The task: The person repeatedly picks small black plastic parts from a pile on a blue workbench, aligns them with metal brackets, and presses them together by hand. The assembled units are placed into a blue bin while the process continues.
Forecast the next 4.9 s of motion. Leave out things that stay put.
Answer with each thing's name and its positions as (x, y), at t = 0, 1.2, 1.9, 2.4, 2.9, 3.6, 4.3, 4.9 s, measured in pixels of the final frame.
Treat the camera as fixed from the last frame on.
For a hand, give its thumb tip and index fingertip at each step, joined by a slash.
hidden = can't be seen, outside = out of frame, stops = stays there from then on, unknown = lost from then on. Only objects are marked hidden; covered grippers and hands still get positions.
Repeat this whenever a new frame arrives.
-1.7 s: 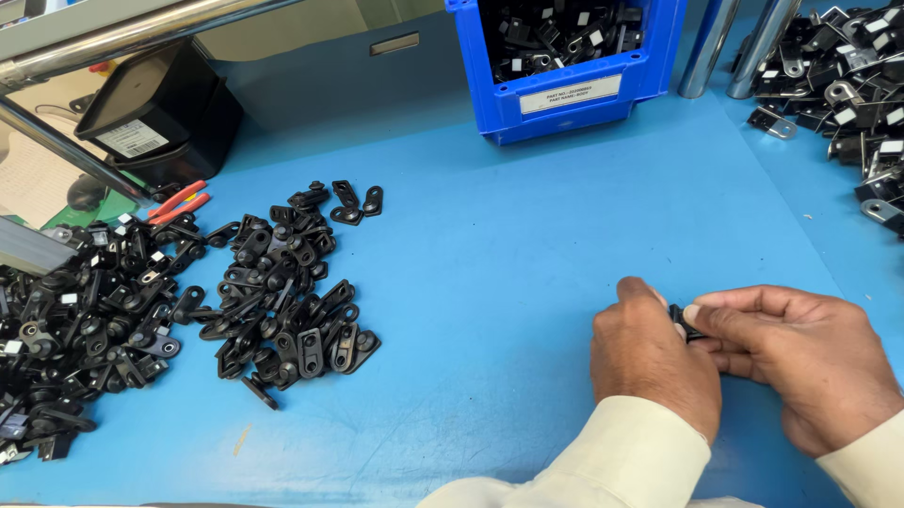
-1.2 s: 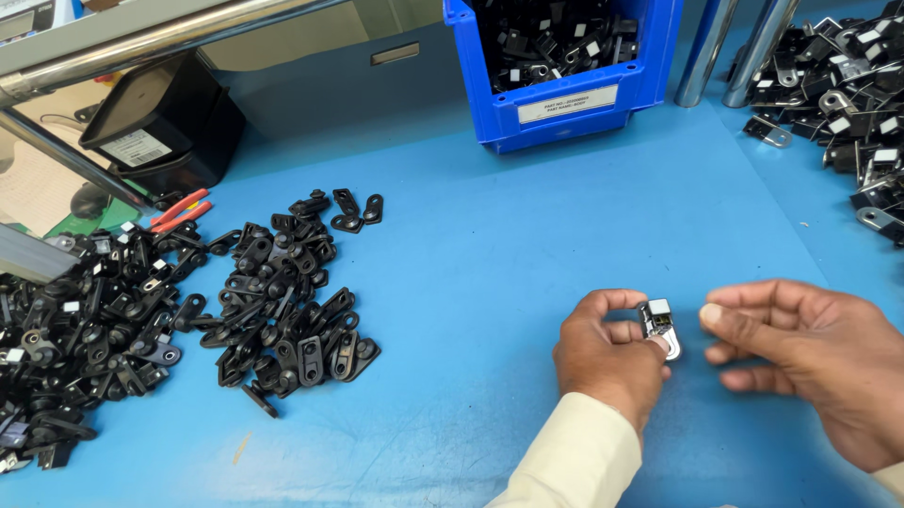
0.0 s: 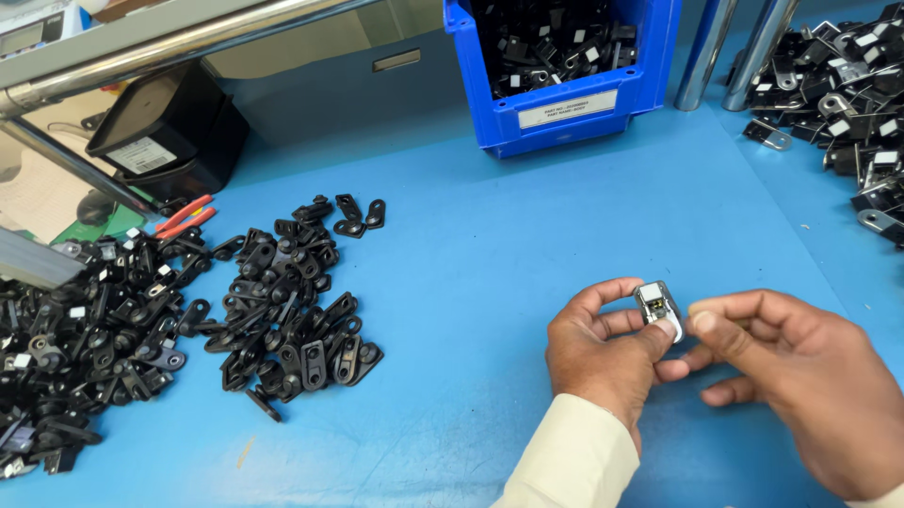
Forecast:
black plastic part with metal bracket: (658, 310) (642, 299) (677, 309) (663, 294) (660, 297) (666, 305) (592, 109) hidden
left hand: (665, 323)/(642, 286) (655, 302)/(613, 290) (672, 308)/(659, 303) (661, 297)/(640, 292) (661, 296)/(635, 288) (612, 309)/(623, 318) (571, 341)/(573, 327) (365, 320)/(350, 296)
right hand: (712, 322)/(699, 323) (703, 318)/(680, 320) (704, 306)/(694, 325) (711, 301)/(687, 307) (692, 307)/(678, 309) (704, 298)/(692, 300) (637, 108)/(636, 82) (774, 161)/(771, 149)

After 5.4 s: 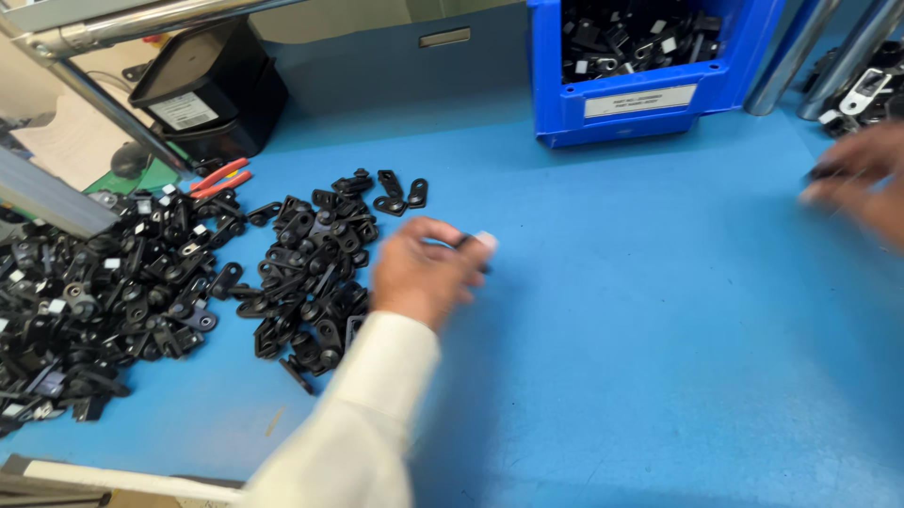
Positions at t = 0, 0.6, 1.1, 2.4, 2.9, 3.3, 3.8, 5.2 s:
black oblong plastic part: (473, 251) (635, 325) (670, 341) hidden (691, 326) (694, 320) (711, 349) (682, 318)
metal bracket with black block: (825, 174) (764, 267) (755, 285) hidden (698, 327) (700, 320) (711, 346) (680, 318)
left hand: (491, 240)/(458, 240) (618, 302)/(615, 306) (648, 323)/(640, 330) (703, 381)/(698, 338) (705, 342)/(664, 319) (699, 349)/(683, 304) (724, 362)/(705, 317) (690, 322)/(661, 299)
right hand: (775, 194)/(783, 163) (771, 280)/(779, 256) (742, 290)/(763, 259) (728, 342)/(723, 321) (738, 327)/(718, 330) (716, 320)/(712, 312) (729, 335)/(717, 360) (721, 361)/(720, 327)

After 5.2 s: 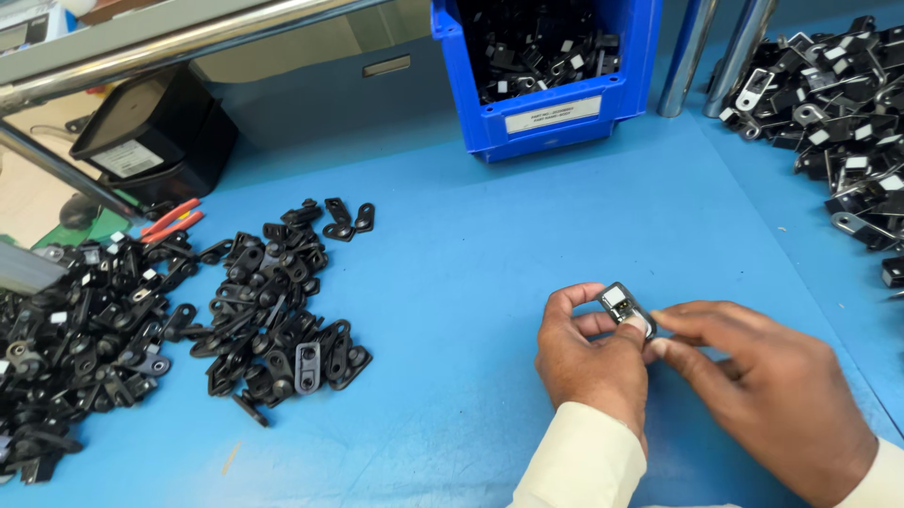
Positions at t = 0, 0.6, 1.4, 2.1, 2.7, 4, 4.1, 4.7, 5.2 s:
black oblong plastic part: (627, 310) (646, 323) (646, 311) (646, 299) (647, 305) (641, 337) (631, 337) hidden hidden
metal bracket with black block: (626, 310) (646, 322) (649, 312) (649, 299) (647, 302) (641, 333) (630, 334) hidden hidden
left hand: (634, 314)/(607, 295) (657, 317)/(633, 302) (652, 311)/(624, 307) (647, 298)/(619, 300) (620, 296)/(625, 309) (630, 355)/(618, 341) (625, 360)/(603, 340) (350, 320)/(333, 297) (342, 324)/(347, 311)
right hand: (666, 348)/(663, 315) (682, 321)/(670, 330) (688, 307)/(676, 300) (675, 302)/(659, 311) (684, 292)/(669, 299) (662, 314)/(660, 327) (642, 312)/(646, 324) (668, 308)/(657, 301) (790, 236)/(793, 223)

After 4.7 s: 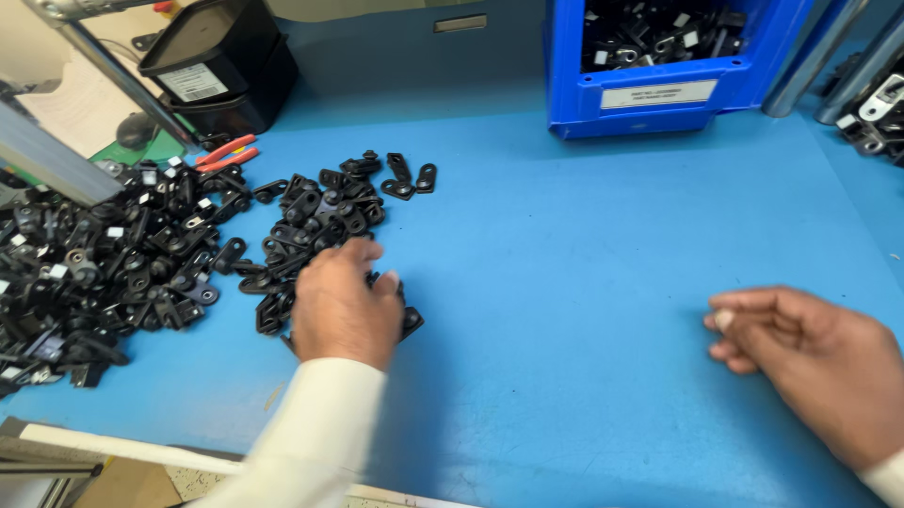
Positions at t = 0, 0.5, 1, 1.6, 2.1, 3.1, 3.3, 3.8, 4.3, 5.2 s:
black oblong plastic part: hidden hidden (569, 250) (620, 330) (641, 322) (676, 338) (694, 357) (683, 335) (676, 341) (674, 332)
metal bracket with black block: hidden hidden hidden (774, 315) (713, 310) (704, 321) (699, 327) (696, 333) (687, 341) (689, 333)
left hand: (391, 281)/(377, 255) (380, 283)/(387, 271) (543, 240)/(546, 237) (607, 334)/(612, 296) (629, 316)/(624, 298) (647, 327)/(642, 331) (667, 336)/(666, 352) (662, 333)/(663, 345) (672, 346)/(657, 339) (664, 350)/(647, 306)
right hand: (722, 322)/(708, 312) (868, 268)/(873, 255) (887, 242)/outside (771, 328)/(750, 294) (703, 331)/(699, 286) (709, 343)/(709, 309) (705, 348)/(707, 317) (693, 350)/(708, 321) (685, 358)/(683, 325) (696, 334)/(690, 318)

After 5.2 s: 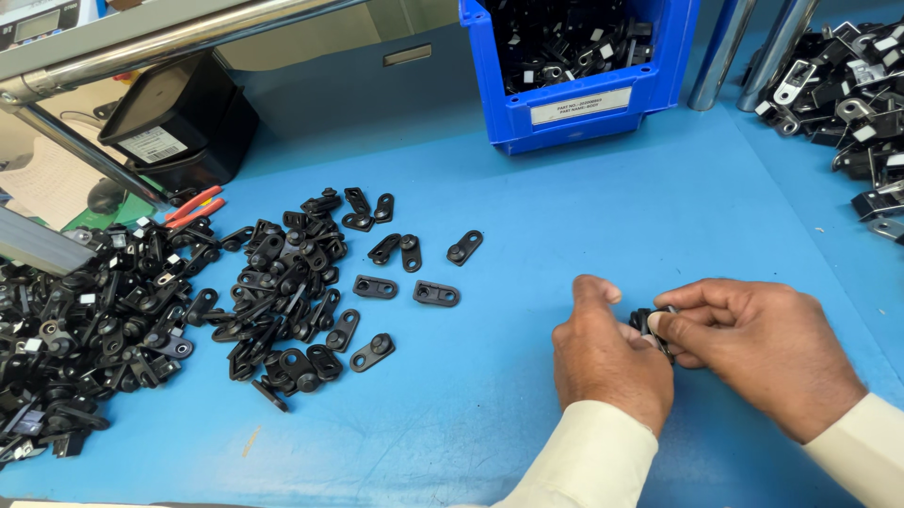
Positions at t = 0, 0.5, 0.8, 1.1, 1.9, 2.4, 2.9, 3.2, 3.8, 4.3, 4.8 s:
black oblong plastic part: (644, 325) (653, 335) (637, 324) (657, 330) (635, 332) (648, 317) (641, 322) (648, 314) (656, 321) (676, 324) (675, 304)
metal bracket with black block: (658, 323) (657, 333) (650, 321) (658, 327) (635, 329) (650, 314) (641, 321) (647, 312) (654, 324) (679, 327) (678, 304)
left hand: (633, 344)/(613, 303) (651, 368)/(630, 329) (645, 345)/(625, 308) (665, 346)/(645, 313) (642, 345)/(630, 303) (652, 339)/(635, 303) (658, 331)/(631, 302) (660, 331)/(625, 297) (680, 329)/(625, 316) (693, 322)/(665, 314) (673, 302)/(657, 303)
right hand: (666, 323)/(662, 308) (664, 308)/(657, 311) (674, 318)/(668, 307) (680, 316)/(678, 342) (682, 357)/(670, 333) (685, 325)/(668, 339) (676, 347)/(677, 336) (684, 338)/(672, 346) (699, 315)/(684, 323) (702, 322)/(690, 335) (731, 312)/(723, 296)

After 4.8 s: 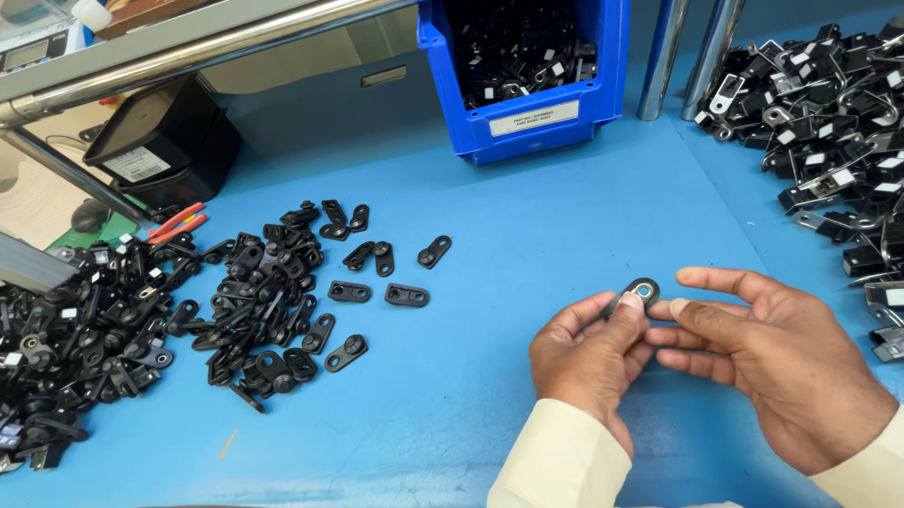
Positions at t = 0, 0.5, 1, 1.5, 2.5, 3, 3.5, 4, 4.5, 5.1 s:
black oblong plastic part: (634, 299) (654, 297) (638, 301) (622, 308) (579, 215) hidden hidden hidden hidden hidden
metal bracket with black block: (637, 299) (657, 292) (641, 301) (625, 308) (579, 214) hidden hidden hidden hidden hidden
black oblong plastic part: (407, 296) (407, 296) (407, 296) (407, 296) (407, 296) (407, 296) (407, 296) (438, 302) (572, 326) (587, 365)
metal bracket with black block: hidden hidden hidden hidden hidden hidden hidden hidden (732, 278) (760, 307)
left hand: (632, 297)/(619, 300) (662, 337)/(598, 279) (640, 307)/(622, 305) (624, 315)/(607, 310) (546, 304)/(528, 284) unknown
right hand: (689, 306)/(684, 292) (695, 289)/(678, 285) (667, 305)/(664, 290) (652, 307)/(645, 304) (605, 195)/(596, 201) (623, 307)/(616, 302) (653, 320)/(646, 316) (829, 303)/(847, 284) (732, 303)/(761, 274) (760, 329)/(757, 295)

